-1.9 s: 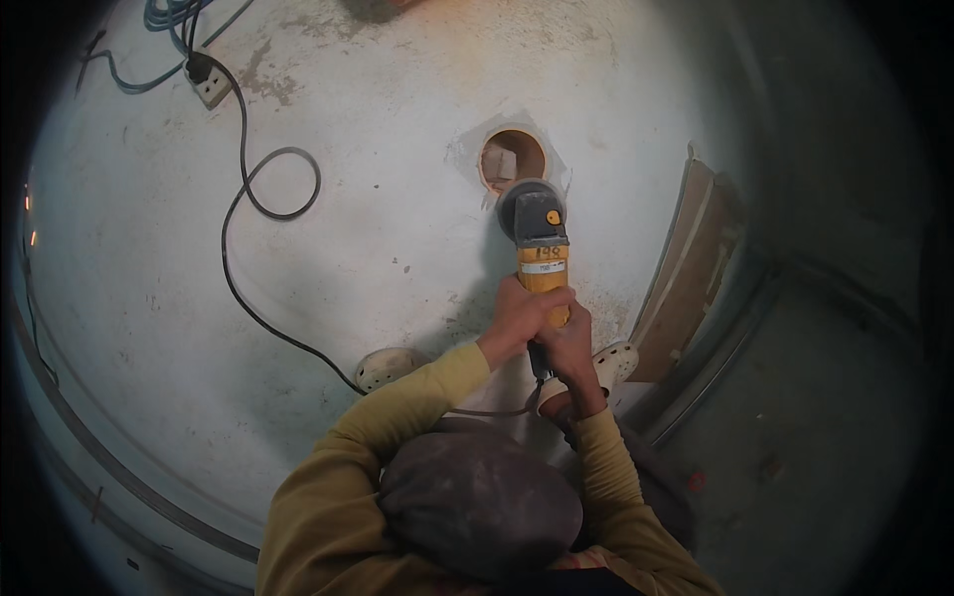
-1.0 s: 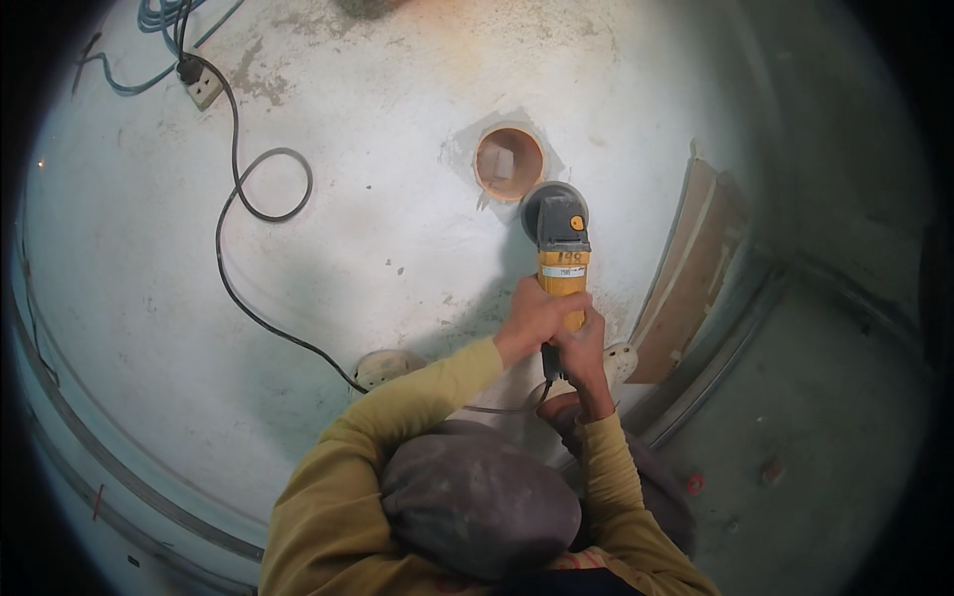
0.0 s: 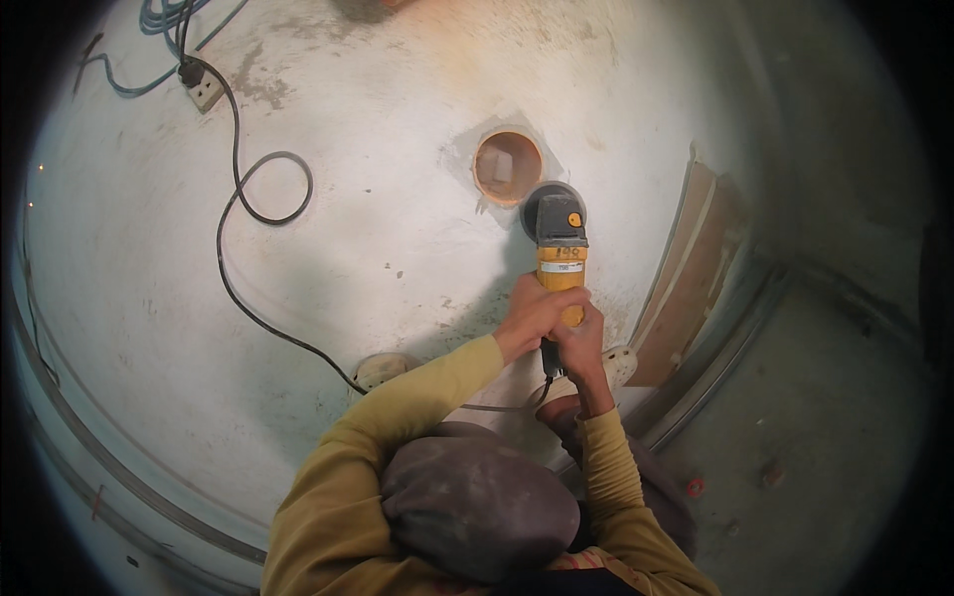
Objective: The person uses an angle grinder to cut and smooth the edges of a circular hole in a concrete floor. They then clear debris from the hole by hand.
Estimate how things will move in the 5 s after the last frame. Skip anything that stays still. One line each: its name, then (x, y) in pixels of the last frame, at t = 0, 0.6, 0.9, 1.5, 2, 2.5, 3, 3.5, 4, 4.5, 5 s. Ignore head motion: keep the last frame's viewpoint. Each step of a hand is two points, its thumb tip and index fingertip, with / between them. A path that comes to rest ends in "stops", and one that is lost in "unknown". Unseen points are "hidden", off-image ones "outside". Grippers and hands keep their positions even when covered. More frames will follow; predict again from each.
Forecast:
yellow angle grinder: (560, 262) (541, 262) (547, 266) (536, 261) (550, 264) (554, 265) (549, 264) (566, 260) (569, 252) (517, 245) (519, 253)
left hand: (584, 293)/(577, 285) (568, 292)/(560, 283) (574, 294)/(564, 284) (566, 289)/(557, 279) (577, 294)/(570, 284) (581, 293)/(573, 284) unknown
right hand: (545, 315)/(550, 300) (524, 321)/(535, 298) (531, 320)/(540, 298) (522, 319)/(532, 294) (535, 320)/(546, 298) (539, 319)/(548, 298) (535, 317)/(546, 296) (553, 312)/(560, 292) (554, 306)/(564, 288) (499, 306)/(512, 284) (504, 312)/(512, 292)

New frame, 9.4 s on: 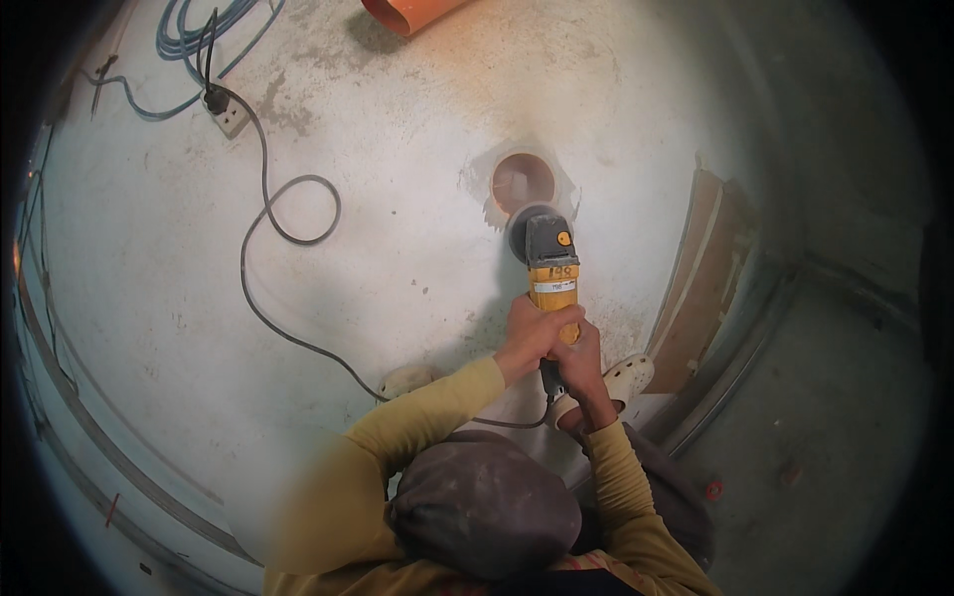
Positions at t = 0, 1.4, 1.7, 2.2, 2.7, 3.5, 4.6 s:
yellow angle grinder: (553, 282) (528, 257) (529, 260) (532, 266) (532, 256) (538, 248) (541, 252)
left hand: (577, 309)/(569, 302) (555, 287)/(545, 279) (553, 290)/(543, 285) (558, 294)/(549, 286) (559, 285)/(549, 278) stops
right hand: (541, 334)/(545, 318) (519, 314)/(519, 299) (519, 317)/(519, 303) (521, 320)/(523, 305) (521, 312)/(524, 298) (523, 307)/(528, 293) (525, 310)/(531, 294)

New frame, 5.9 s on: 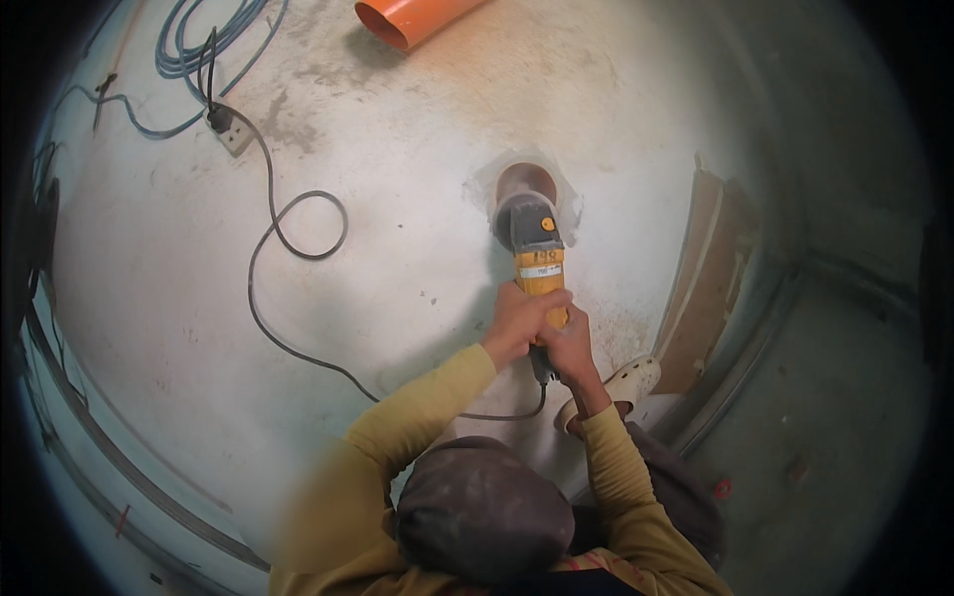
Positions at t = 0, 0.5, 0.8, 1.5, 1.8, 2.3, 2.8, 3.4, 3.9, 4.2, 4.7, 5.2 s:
yellow angle grinder: (540, 267) (557, 240) (554, 240) (547, 239) (546, 236) (534, 242) (541, 242) (538, 241) (537, 239) (545, 246) (550, 240) (550, 254)
left hand: (567, 294)/(559, 289) (584, 268)/(580, 255) (582, 266)/(577, 253) (572, 266)/(568, 255) (570, 264)/(565, 254) (565, 263)/(558, 252) (568, 265)/(562, 254) (564, 266)/(560, 256) (561, 266)/(555, 258) (563, 276)/(558, 266) (573, 270)/(568, 263) (574, 282)/(566, 279)
right hand: (527, 319)/(534, 305) (545, 291)/(559, 267) (544, 287)/(556, 263) (532, 286)/(546, 265) (529, 283)/(543, 263) (528, 287)/(538, 262) (529, 287)/(542, 264) (526, 289)/(539, 267) (522, 286)/(533, 271) (526, 292)/(536, 276) (536, 294)/(545, 278) (534, 304)/(542, 289)

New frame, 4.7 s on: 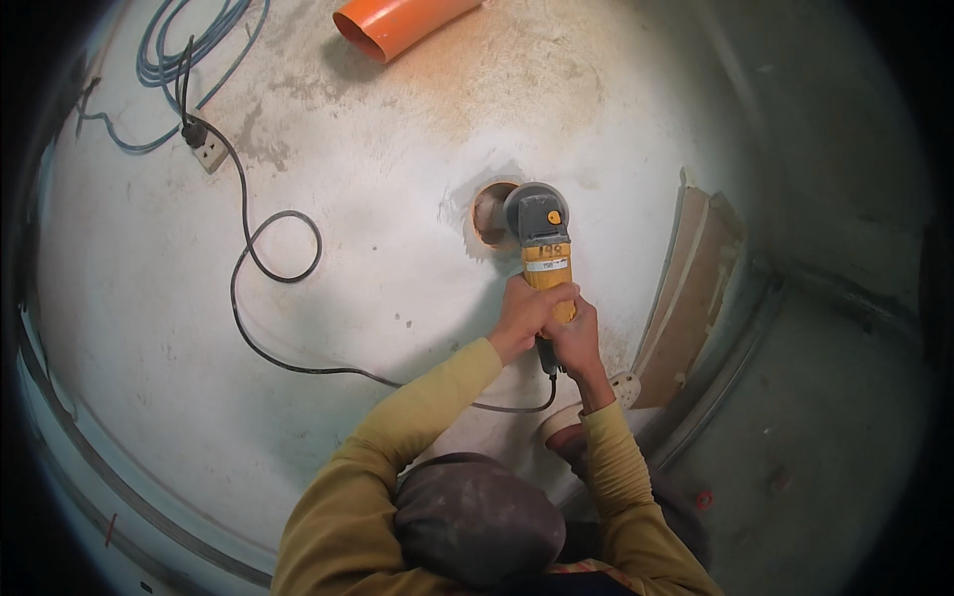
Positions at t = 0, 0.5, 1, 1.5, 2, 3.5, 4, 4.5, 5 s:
yellow angle grinder: (547, 259) (548, 274) (537, 258) (550, 285) (552, 293) (560, 276) (556, 273) (554, 272) (561, 279)
left hand: (573, 289)/(566, 282) (574, 301)/(565, 298) (566, 286)/(559, 278) (572, 321)/(563, 311) (578, 318)/(571, 311) (585, 301)/(578, 295) (574, 321)/(578, 298) (578, 299)/(572, 293) (585, 306)/(578, 299)
right hand: (535, 315)/(544, 298) (535, 325)/(541, 310) (526, 312)/(536, 294) (533, 336)/(542, 317) (541, 343)/(550, 324) (547, 326)/(556, 307) (543, 323)/(553, 301) (539, 324)/(552, 304) (547, 331)/(556, 313)

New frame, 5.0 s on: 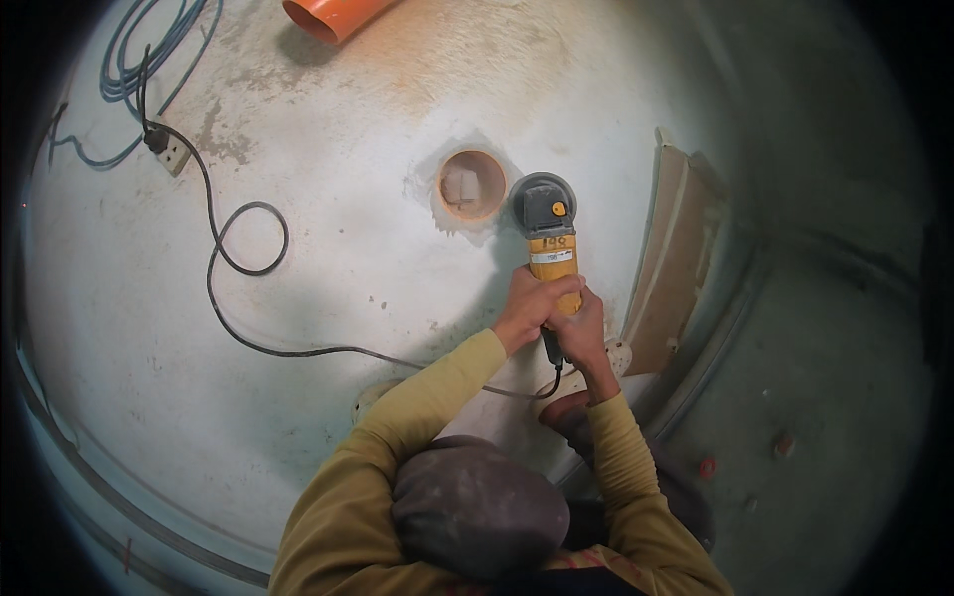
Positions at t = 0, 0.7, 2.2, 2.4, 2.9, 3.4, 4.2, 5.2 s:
yellow angle grinder: (553, 252) (543, 262) (509, 259) (516, 262) (508, 256) (523, 259) (502, 246) (504, 246)
left hand: (579, 280)/(572, 273) (568, 287)/(562, 279) (546, 284)/(538, 278) (550, 287)/(542, 280) (545, 283)/(538, 282) (555, 286)/(546, 279) (538, 278)/(529, 268) (537, 275)/(529, 265)
right hand: (540, 306)/(549, 287) (531, 316)/(540, 295) (509, 320)/(518, 295) (513, 322)/(523, 298) (508, 317)/(514, 294) (517, 318)/(525, 297) (498, 306)/(505, 280) (497, 305)/(503, 286)

